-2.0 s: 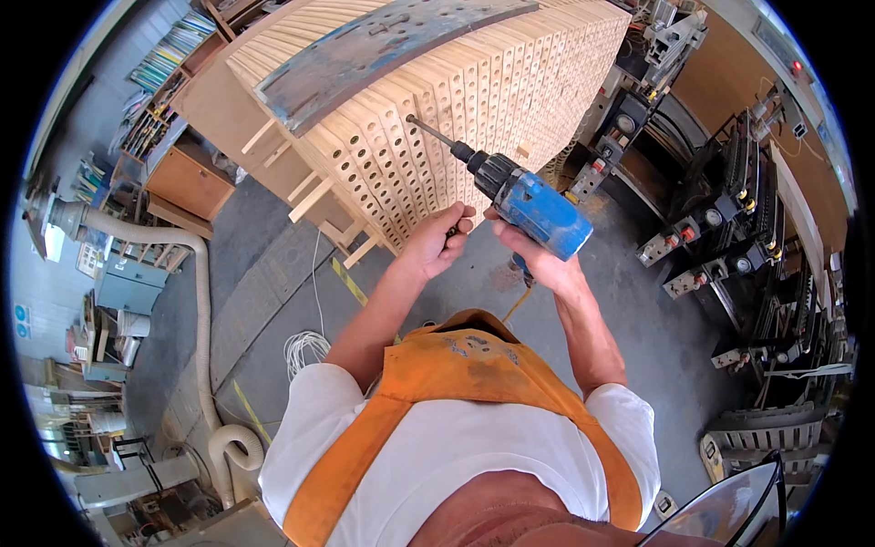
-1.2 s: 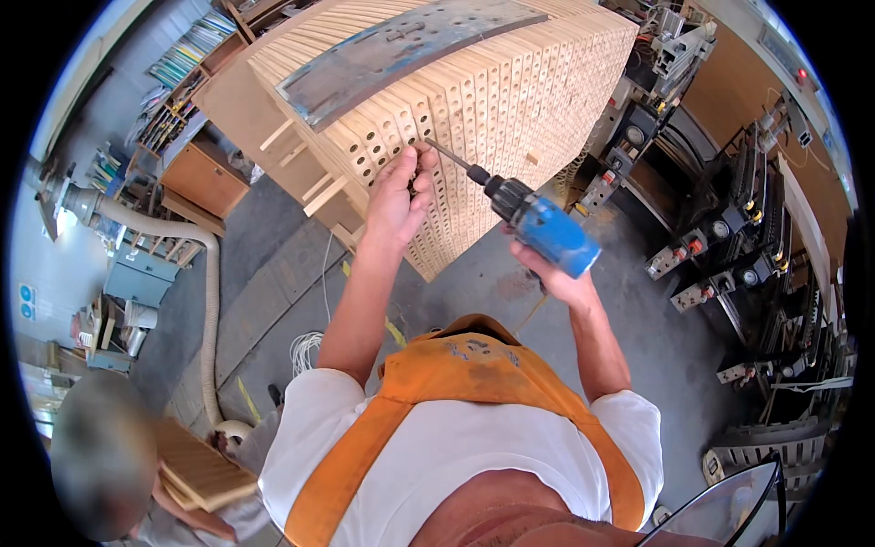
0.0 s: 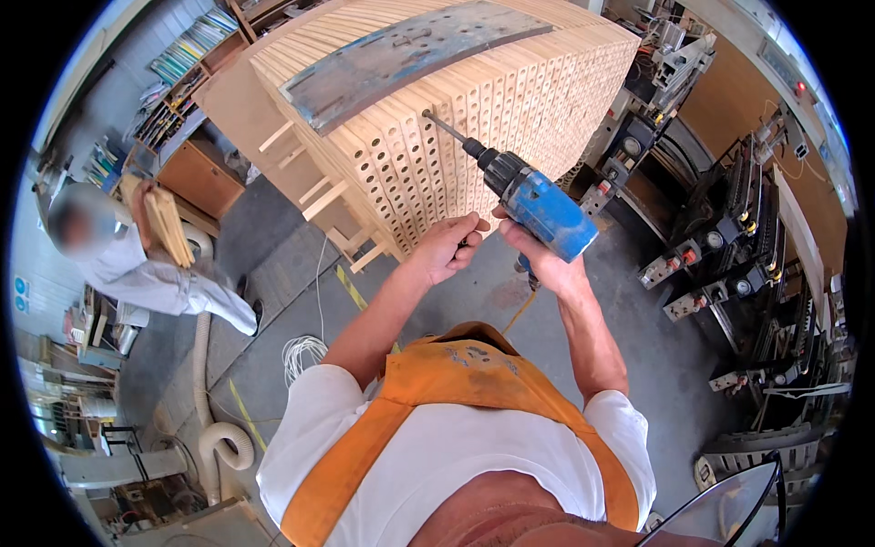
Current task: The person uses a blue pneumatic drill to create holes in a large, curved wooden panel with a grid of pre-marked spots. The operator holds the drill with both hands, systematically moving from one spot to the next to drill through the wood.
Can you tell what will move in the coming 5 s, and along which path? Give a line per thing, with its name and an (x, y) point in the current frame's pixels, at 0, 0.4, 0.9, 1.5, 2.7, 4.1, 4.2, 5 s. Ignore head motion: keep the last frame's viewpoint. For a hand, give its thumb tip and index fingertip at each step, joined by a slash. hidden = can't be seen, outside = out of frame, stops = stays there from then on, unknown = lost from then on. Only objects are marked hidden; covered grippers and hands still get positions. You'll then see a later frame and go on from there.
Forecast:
blue pneumatic drill: (537, 205) (538, 197) (572, 231) (536, 220) (528, 211) (543, 240) (525, 224) (510, 223)
handful of small metal inserts: (462, 242) (437, 219) (424, 184) (423, 167) (427, 246) (412, 173) (407, 168) (459, 292)
left hand: (472, 220)/(485, 227) (446, 188)/(462, 186) (424, 149)/(444, 157) (417, 136)/(435, 126) (430, 218)/(452, 214) (406, 142)/(428, 140) (398, 138)/(421, 131) (468, 272)/(476, 278)
right hand: (506, 227)/(507, 205) (506, 220)/(505, 197) (539, 259)/(536, 232) (499, 237)/(497, 219) (493, 235)/(496, 214) (509, 256)/(510, 227) (492, 246)/(492, 221) (477, 246)/(483, 227)

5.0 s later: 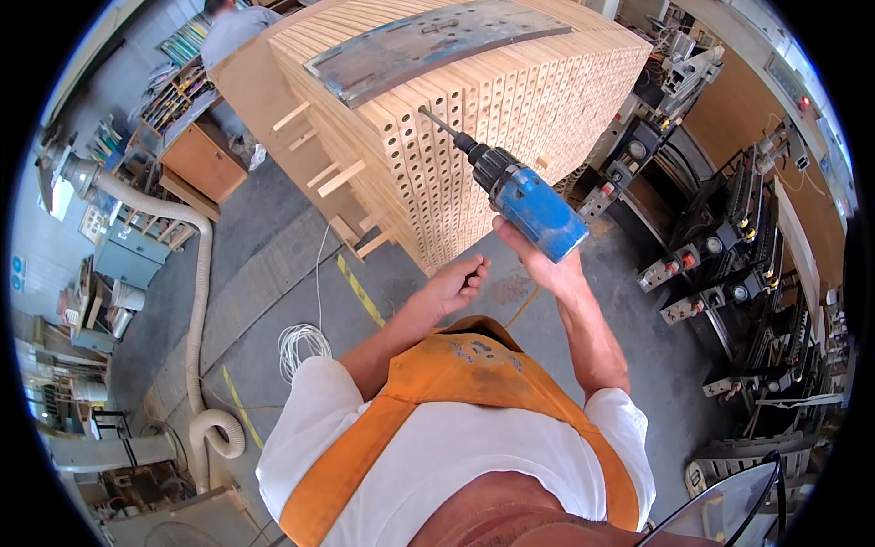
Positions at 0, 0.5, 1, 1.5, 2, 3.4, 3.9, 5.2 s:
blue pneumatic drill: (530, 205) (533, 204) (570, 222) (566, 234) (537, 218) (571, 235) (555, 209) (545, 204)
handful of small metal inserts: (469, 278) (424, 164) (425, 170) (433, 175) (444, 194) hidden (447, 158) hidden
left hand: (479, 259)/(487, 265) (418, 129)/(433, 125) (417, 136)/(438, 140) (433, 138)/(453, 146) (448, 166)/(459, 171) (452, 148)/(467, 153) (443, 126)/(462, 119) (444, 133)/(456, 123)
right hand: (498, 226)/(504, 208) (502, 223)/(507, 201) (534, 246)/(531, 216) (528, 254)/(528, 224) (505, 235)/(504, 215) (541, 255)/(540, 232) (520, 226)/(518, 209) (513, 229)/(515, 205)

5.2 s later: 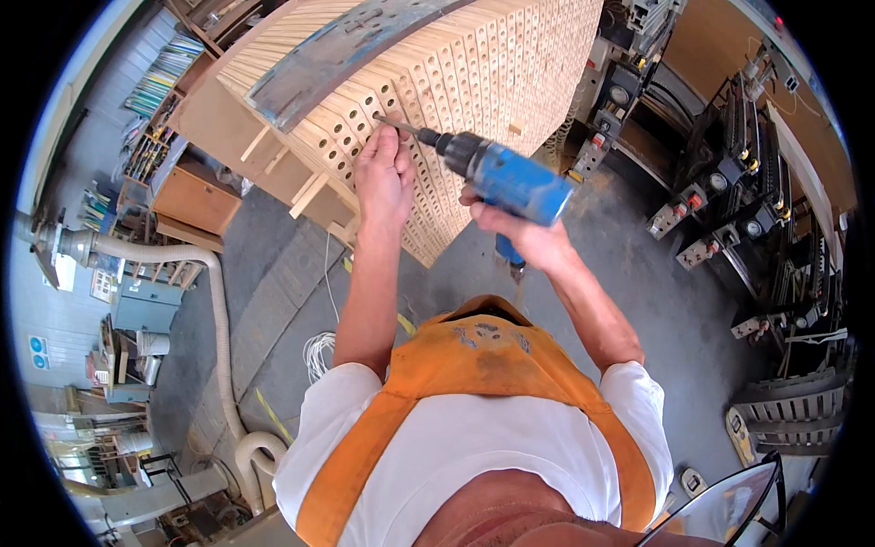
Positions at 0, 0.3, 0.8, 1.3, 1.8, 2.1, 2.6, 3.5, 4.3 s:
blue pneumatic drill: (509, 178) (552, 210) (551, 246) (519, 223) (512, 221) (514, 215) (548, 232) (519, 214) (546, 225)
left hand: (388, 128)/(400, 115) (402, 143)/(419, 140) (438, 183)/(451, 194) (425, 155)/(438, 152) (452, 227)/(460, 232) (443, 212)/(454, 209) (436, 172)/(449, 177) (458, 213)/(471, 219) (436, 162)/(447, 166)
right hand: (478, 213)/(476, 186) (522, 235)/(519, 213) (523, 267)/(521, 248) (490, 237)/(488, 220) (485, 238)/(486, 220) (489, 234)/(489, 217) (524, 254)/(520, 234) (495, 231)/(494, 210) (522, 241)/(521, 225)

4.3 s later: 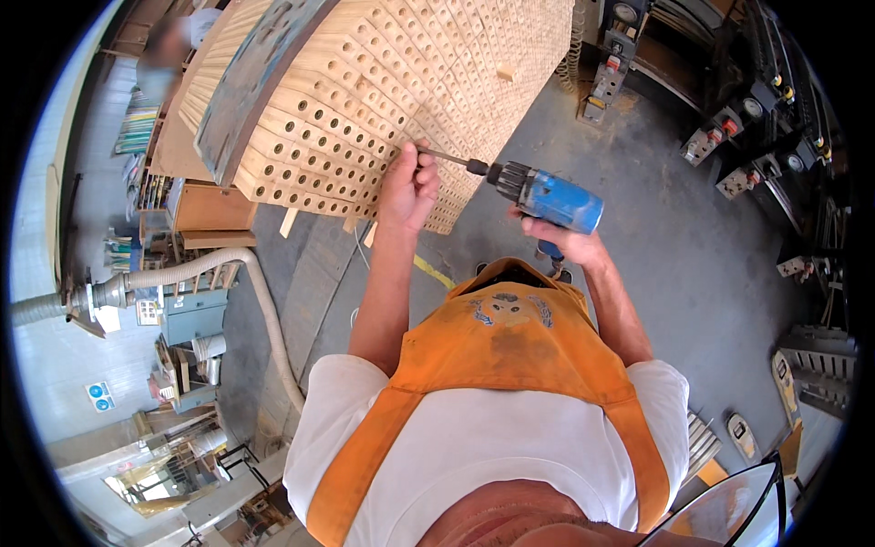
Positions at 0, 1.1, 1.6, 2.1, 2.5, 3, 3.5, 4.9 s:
blue pneumatic drill: (551, 198) (527, 166) (529, 162) (573, 184) (544, 153) (538, 147) (540, 144) (604, 196)
left hand: (410, 146)/(425, 146) (437, 159)/(452, 163) (436, 156)/(448, 148) (438, 130)/(450, 137) (431, 104)/(446, 100) (514, 277)/(513, 281) (518, 292)/(519, 285) (536, 261)/(543, 273)
right hand: (524, 223)/(521, 201) (498, 193)/(497, 174) (501, 188)/(498, 168) (547, 208)/(540, 192) (514, 175)/(510, 161) (511, 175)/(508, 159) (513, 169)/(508, 151) (584, 218)/(581, 204)

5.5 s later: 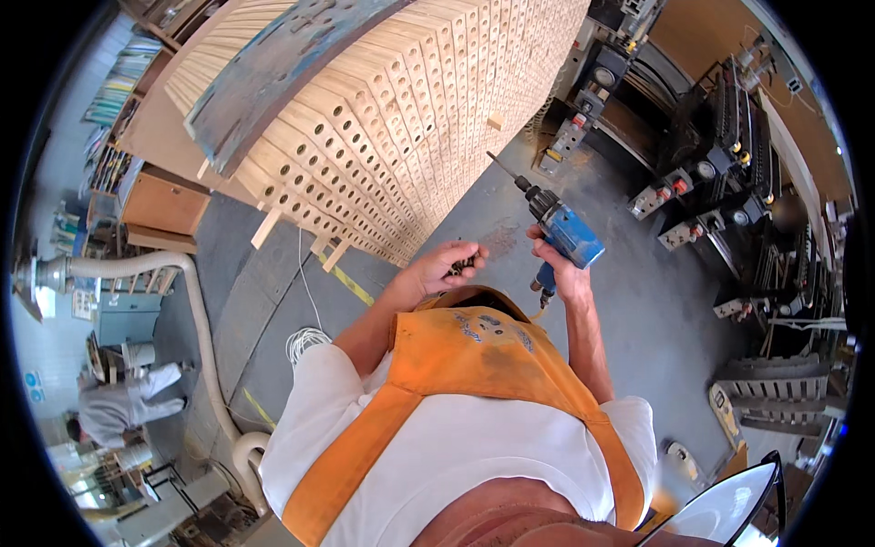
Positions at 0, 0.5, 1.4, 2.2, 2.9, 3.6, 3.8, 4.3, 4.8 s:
blue pneumatic drill: (566, 230) (569, 221) (552, 217) (533, 194) (559, 209) (549, 185) (547, 180) (542, 178) (562, 199)
handful of small metal inserts: (462, 264) (442, 184) (453, 158) (448, 199) (436, 180) (456, 148) (451, 155) (452, 197) (448, 186)
left hand: (475, 243)/(482, 255) (441, 159)/(453, 163) (445, 133)/(460, 138) (446, 175)/(461, 174) (430, 145)/(444, 151) (449, 115)/(462, 115) (448, 126)/(461, 128) (446, 171)/(459, 177) (450, 155)/(458, 155)
right hand: (540, 243)/(540, 227) (540, 241)/(538, 220) (524, 235)/(523, 213) (506, 213)/(502, 194) (534, 230)/(526, 212) (519, 201)/(515, 186) (518, 199)/(515, 184) (515, 197)/(512, 181) (538, 215)/(535, 195)

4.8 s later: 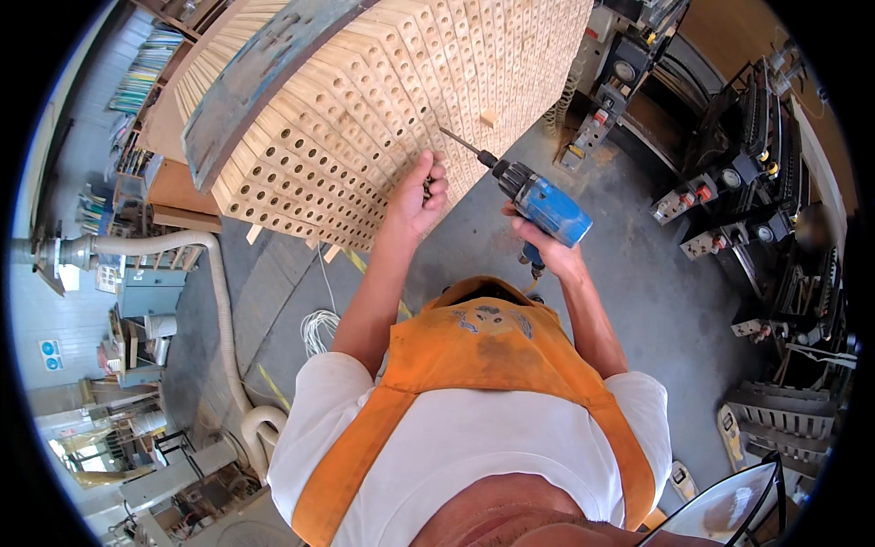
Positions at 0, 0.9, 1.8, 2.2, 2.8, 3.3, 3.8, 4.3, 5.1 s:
blue pneumatic drill: (544, 205) (533, 182) (526, 175) (552, 201) (532, 206) (516, 187) (518, 186) (552, 214) (504, 197)
handful of small metal inserts: (428, 189) (430, 143) (432, 188) (421, 175) (422, 154) (440, 196) (423, 197) (417, 183) (442, 213)
left hand: (429, 157)/(439, 157) (423, 111)/(440, 107) (436, 162)/(447, 156) (416, 141)/(431, 144) (413, 119)/(431, 118) (441, 169)/(453, 175) (423, 165)/(438, 160) (416, 149)/(432, 155) (444, 188)/(453, 192)
right hand: (516, 222)/(515, 200) (498, 199)/(496, 180) (495, 195)/(494, 175) (522, 223)/(518, 202) (499, 221)/(497, 201) (486, 210)/(485, 187) (488, 206)/(487, 184) (521, 236)/(516, 213) (475, 218)/(472, 197)

